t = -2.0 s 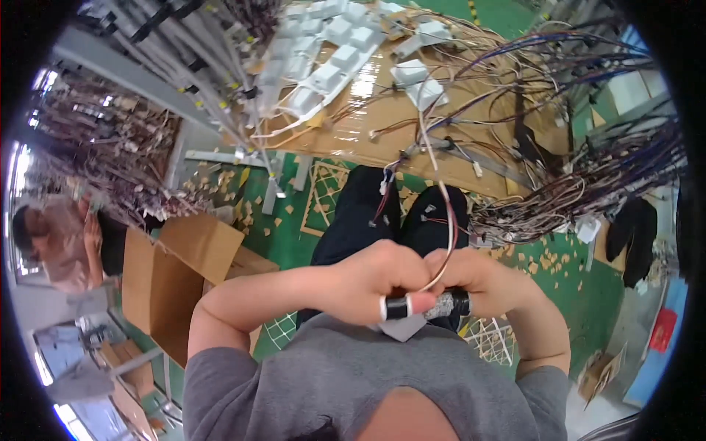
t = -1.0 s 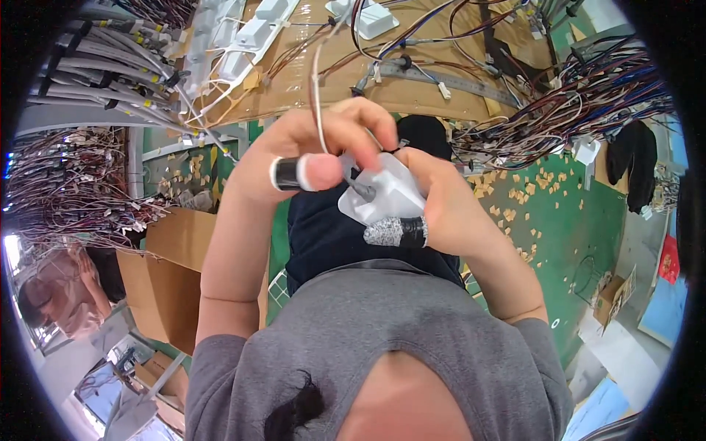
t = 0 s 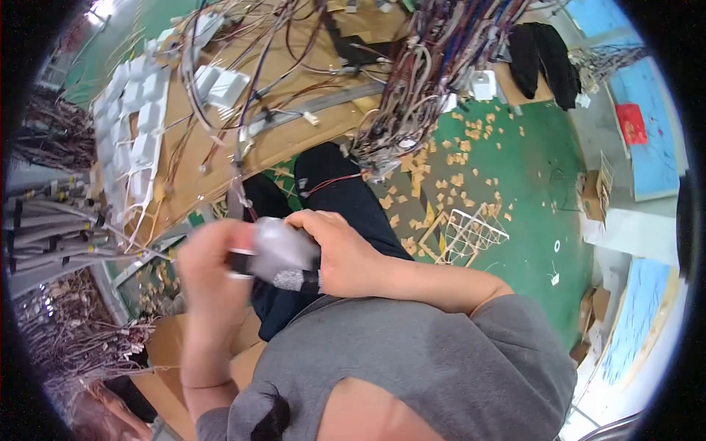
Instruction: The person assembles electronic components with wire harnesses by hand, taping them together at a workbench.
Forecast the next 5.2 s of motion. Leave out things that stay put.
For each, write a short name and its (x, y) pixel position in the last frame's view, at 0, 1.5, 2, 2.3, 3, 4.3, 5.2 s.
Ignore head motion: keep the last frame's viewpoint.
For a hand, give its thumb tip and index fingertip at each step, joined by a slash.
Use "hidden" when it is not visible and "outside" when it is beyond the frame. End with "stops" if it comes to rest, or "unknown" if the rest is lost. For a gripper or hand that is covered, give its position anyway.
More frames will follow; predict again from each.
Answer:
white plastic housing with tan rim and wire harness: hidden hidden (260, 214) (244, 246) (276, 251) (294, 260) (300, 251)
gray tape roll: hidden (531, 6) (237, 361) (212, 420) hidden hidden hidden
left hand: (223, 225)/(221, 221) (263, 239)/(269, 235) (186, 207)/(199, 192) (178, 202)/(195, 190) (217, 220)/(241, 202) (213, 187)/(245, 170) (261, 231)/(270, 236)

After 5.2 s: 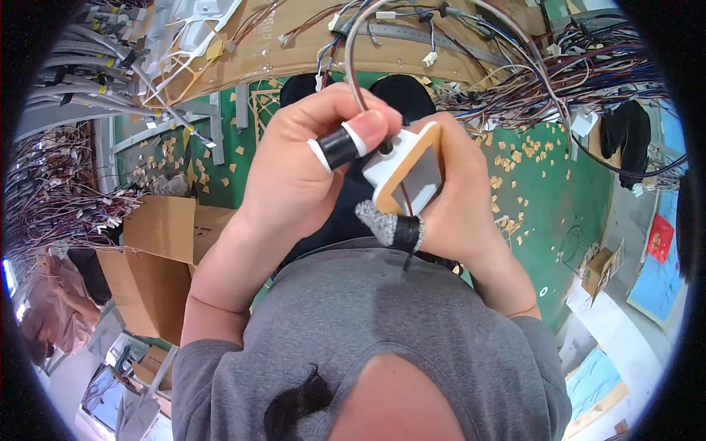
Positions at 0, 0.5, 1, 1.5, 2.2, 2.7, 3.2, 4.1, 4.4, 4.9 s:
white plastic housing with tan rim and wire harness: (405, 171) (401, 165) (394, 160) (351, 156) (372, 238) (369, 256) (368, 248) (365, 256) (355, 252) (355, 257)
gray tape roll: hidden hidden hidden hidden (400, 190) (376, 201) (402, 205) (409, 223) (399, 221) hidden
left hand: (381, 125)/(387, 135) (404, 149)/(401, 146) (362, 101)/(378, 107) (364, 129)/(362, 103) (356, 237)/(367, 205) (369, 217)/(362, 215) (367, 208)/(365, 213) (353, 227)/(350, 233) (345, 245)/(339, 249) (341, 249)/(328, 246)
right hand: (373, 203)/(410, 145) (358, 201)/(402, 140) (361, 173)/(404, 126) (380, 177)/(386, 143) (416, 244)/(389, 223) (411, 234)/(374, 207) (442, 238)/(374, 166) (421, 235)/(409, 220) (422, 255)/(403, 241) (421, 255)/(401, 238)

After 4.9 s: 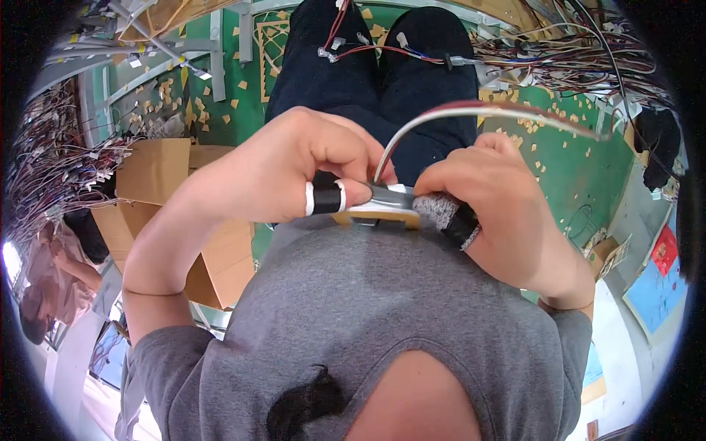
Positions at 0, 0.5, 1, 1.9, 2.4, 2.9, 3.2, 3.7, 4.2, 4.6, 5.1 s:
white plastic housing with tan rim and wire harness: (377, 209) (376, 231) (375, 214) (371, 206) (398, 211) (394, 143) (494, 130) (547, 188) (580, 171) (615, 175) (608, 170)
gray tape roll: hidden hidden hidden hidden (438, 149) (357, 101) (440, 45) (464, 117) (482, 110) (479, 100) (445, 112)
left hand: (360, 198)/(344, 193) (362, 222)/(347, 217) (352, 210)/(350, 199) (348, 208)/(344, 204) (368, 196)/(360, 194) (370, 115)/(370, 117) (459, 98)/(439, 71) (498, 170)/(507, 128) (485, 134)/(509, 72) (548, 175)/(535, 117) (482, 172)/(512, 132)
right hand: (456, 215)/(437, 191) (441, 203)/(427, 190) (453, 215)/(429, 196) (441, 225)/(433, 206) (459, 195)/(434, 180) (413, 152)/(415, 83) (491, 139)/(495, 34) (513, 251)/(548, 7) (576, 210)/(540, 17) (642, 151)/(550, 2) (574, 88)/(508, 14)

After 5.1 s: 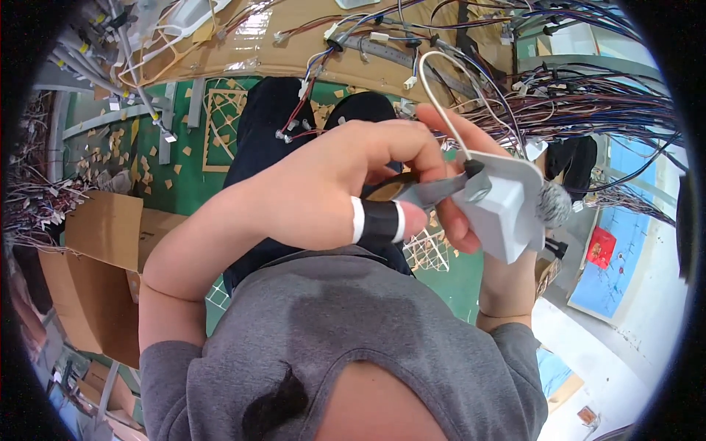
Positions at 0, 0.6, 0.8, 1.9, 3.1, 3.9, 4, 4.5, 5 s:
white plastic housing with tan rim and wire harness: (502, 206) (482, 216) (477, 220) (383, 215) (412, 233) (413, 235) (414, 238) (399, 200) (406, 155)
gray tape roll: (394, 192) (412, 186) (408, 194) (319, 231) (350, 203) (343, 201) (344, 205) (332, 221) (414, 190)
left hand: (418, 225)/(434, 199) (457, 207)/(435, 202) (444, 210)/(425, 203) (360, 213)/(354, 200) (365, 213)/(374, 193) (377, 227)/(372, 209) (379, 233)/(374, 214) (392, 192)/(369, 195) (398, 137)/(401, 171)
right hand: (473, 165)/(434, 113) (480, 231)/(470, 107) (486, 229)/(444, 143) (383, 214)/(383, 186) (441, 219)/(386, 194) (395, 268)/(419, 206) (397, 266)/(420, 207) (402, 223)/(415, 193) (407, 195)/(426, 154)

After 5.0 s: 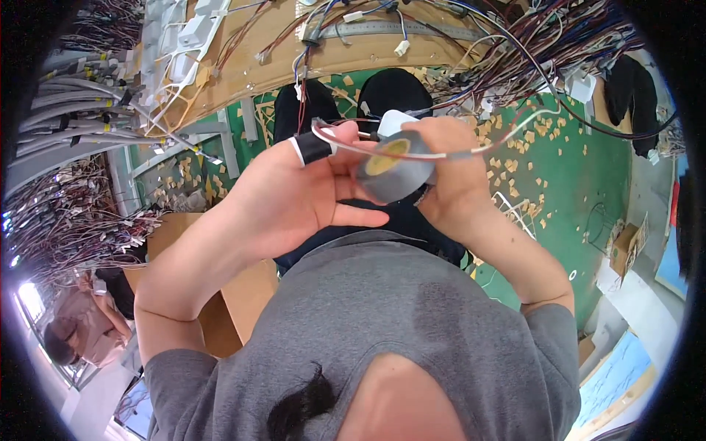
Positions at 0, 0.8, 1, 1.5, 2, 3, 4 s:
white plastic housing with tan rim and wire harness: (399, 128) (401, 233) (405, 246) (427, 218) (393, 170) (395, 189) (402, 194)
gray tape roll: (395, 166) (368, 163) (360, 171) (353, 163) (339, 188) (324, 168) (334, 168)
left hand: (349, 118)/(381, 149) (361, 233)/(367, 201) (353, 237)/(366, 224) (360, 229)/(381, 188) (353, 167)/(348, 161) (348, 192)/(345, 155) (357, 200)/(370, 148)
right hand: (421, 170)/(411, 122) (410, 259)/(391, 119) (409, 270)/(383, 130) (429, 242)/(428, 98) (404, 195)/(390, 120) (392, 187)/(385, 156) (407, 190)/(400, 163)

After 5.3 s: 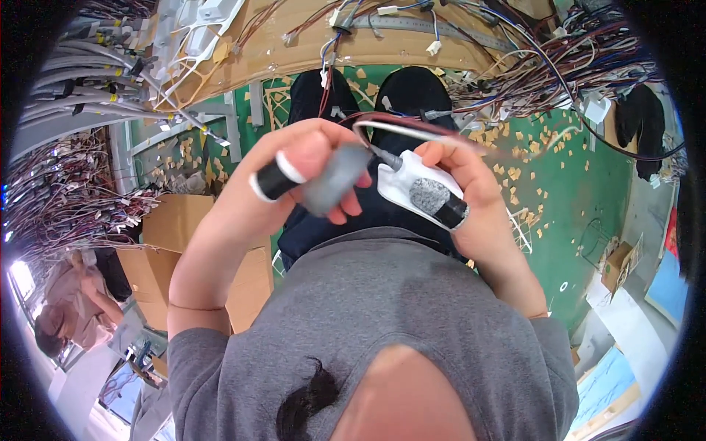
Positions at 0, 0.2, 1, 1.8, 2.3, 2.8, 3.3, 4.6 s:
white plastic housing with tan rim and wire harness: (417, 187) (413, 195) (406, 194) (384, 197) (375, 269) (368, 192) (355, 127) (404, 117)
gray tape roll: (336, 180) (402, 132) (373, 133) (425, 163) (397, 119) (367, 78) (373, 21) (435, 49)
left hand: (332, 151)/(360, 151) (345, 161)/(357, 136) (335, 152)/(351, 149) (396, 157)/(368, 173) (378, 244)/(340, 240) (369, 109)/(357, 139) (356, 100)/(364, 79) (410, 101)/(407, 96)
right hand: (411, 190)/(418, 163) (414, 183)/(406, 153) (415, 180)/(407, 170) (401, 182)/(399, 148) (460, 224)/(429, 213) (373, 90)/(372, 80) (400, 43)/(395, 51) (450, 44)/(446, 45)

